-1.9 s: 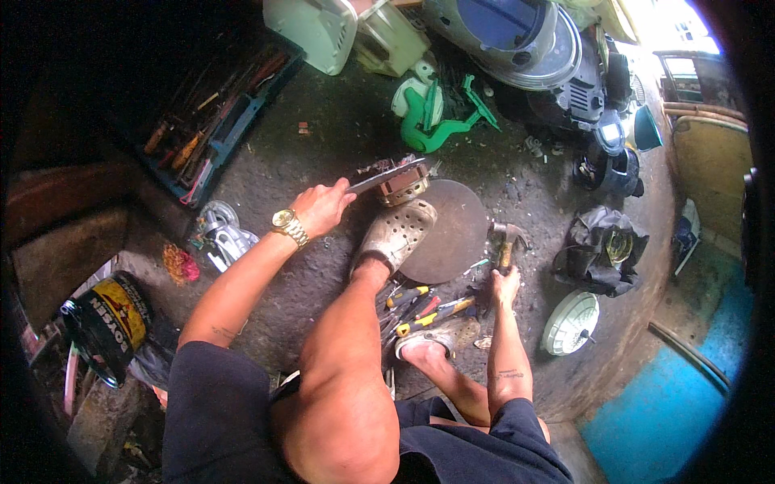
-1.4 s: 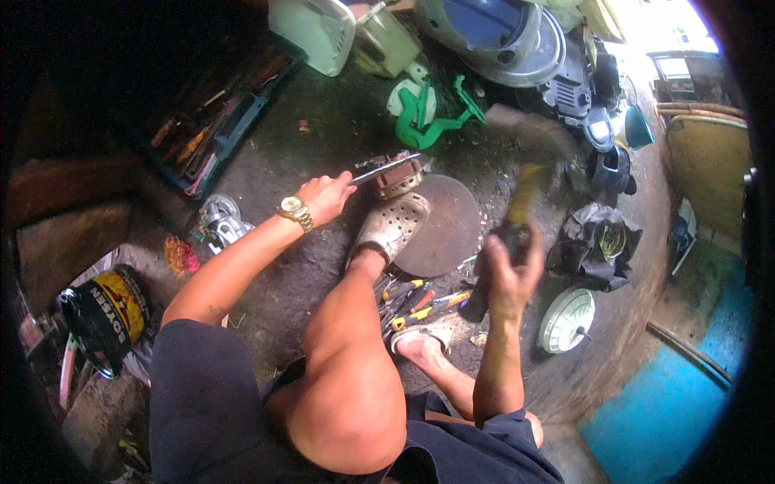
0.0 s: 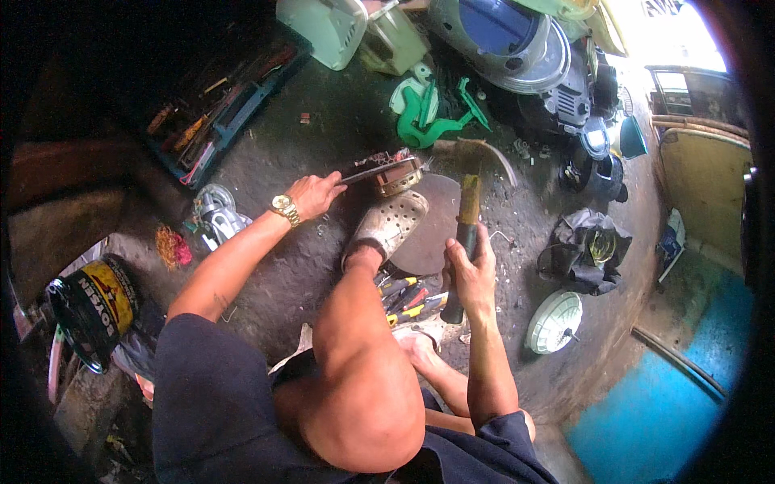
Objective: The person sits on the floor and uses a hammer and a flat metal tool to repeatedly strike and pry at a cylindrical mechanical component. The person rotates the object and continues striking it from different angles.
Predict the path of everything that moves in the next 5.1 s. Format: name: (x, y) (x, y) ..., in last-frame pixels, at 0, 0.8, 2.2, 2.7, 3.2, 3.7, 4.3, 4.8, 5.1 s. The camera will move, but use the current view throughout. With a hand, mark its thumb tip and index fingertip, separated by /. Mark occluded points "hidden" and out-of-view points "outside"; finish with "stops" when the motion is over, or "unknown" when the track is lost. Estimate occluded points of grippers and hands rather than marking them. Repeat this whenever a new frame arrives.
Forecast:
claw hammer: (467, 220) (530, 224) (536, 188) (490, 193) (459, 230) (461, 275) (482, 247) stops
long knife: (367, 173) (377, 174) (369, 174) (369, 173) (377, 170) (354, 163) (337, 190) (344, 173) (387, 176)
left hand: (342, 189)/(335, 183) (351, 185)/(345, 179) (347, 191)/(338, 186) (346, 188)/(337, 184) (352, 185)/(345, 180) (330, 181)/(319, 178) (328, 216)/(320, 213) (335, 198)/(323, 192) (357, 193)/(347, 187)
right hand: (450, 238)/(461, 223) (483, 226)/(495, 210) (503, 199)/(505, 184) (455, 217)/(469, 200) (446, 249)/(453, 249) (449, 288)/(460, 286) (375, 184)/(418, 147) (388, 190)/(421, 151) (482, 239)/(504, 240)

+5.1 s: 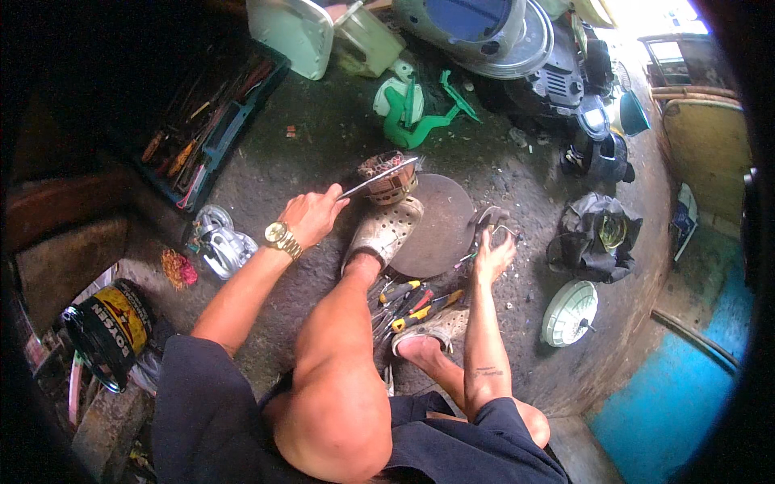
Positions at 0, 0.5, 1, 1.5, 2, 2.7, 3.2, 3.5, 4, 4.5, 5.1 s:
claw hammer: (488, 242) (484, 241) (547, 267) (549, 253) (553, 239) (446, 236) (460, 239) (465, 241) (473, 245) stops
long knife: (372, 180) (379, 182) (370, 180) (373, 180) (363, 183) (361, 181) (360, 171) (302, 195) (296, 198) stops
cylindrical motor stator: (389, 178) (389, 178) (389, 178) (389, 178) (389, 178) (389, 178) (389, 178) (389, 178) (394, 169) (443, 184) (442, 191)
left hand: (343, 201)/(332, 196) (353, 207)/(341, 202) (346, 203)/(335, 201) (348, 203)/(338, 202) (342, 205)/(332, 203) (339, 203)/(325, 199) (341, 201)/(331, 197) (303, 222)/(295, 224) (347, 171)/(339, 177) (411, 167)/(410, 165) (412, 171)/(408, 167)
right hand: (483, 232)/(506, 232) (473, 240)/(479, 239) (519, 259)/(534, 231) (508, 250)/(525, 222) (520, 238)/(532, 205) (438, 233)/(437, 237) (451, 241)/(463, 236) (451, 198)/(463, 192) (407, 149)/(414, 154) (452, 210)/(460, 184) (449, 214)/(454, 192)

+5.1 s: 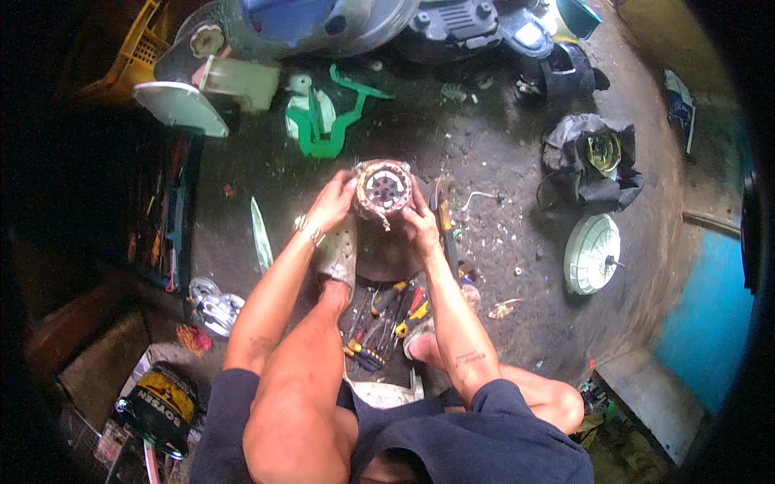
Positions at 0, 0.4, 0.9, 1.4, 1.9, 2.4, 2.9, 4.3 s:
cylindrical motor stator: (383, 189) (385, 184) (381, 197) (374, 193) (381, 191) (311, 233) (307, 221) (307, 221)
left hand: (352, 179)/(351, 174) (352, 173)/(345, 165) (340, 176)/(338, 172) (354, 196)/(350, 178) (376, 221)/(363, 166) (307, 262)/(303, 221) (254, 251)/(226, 219) unknown
right hand: (403, 208)/(407, 180) (404, 204)/(413, 172) (378, 223)/(403, 185) (363, 230)/(383, 189) (382, 186)/(393, 170) (305, 240)/(326, 210) (372, 226)/(380, 209) (485, 403)/(516, 349)

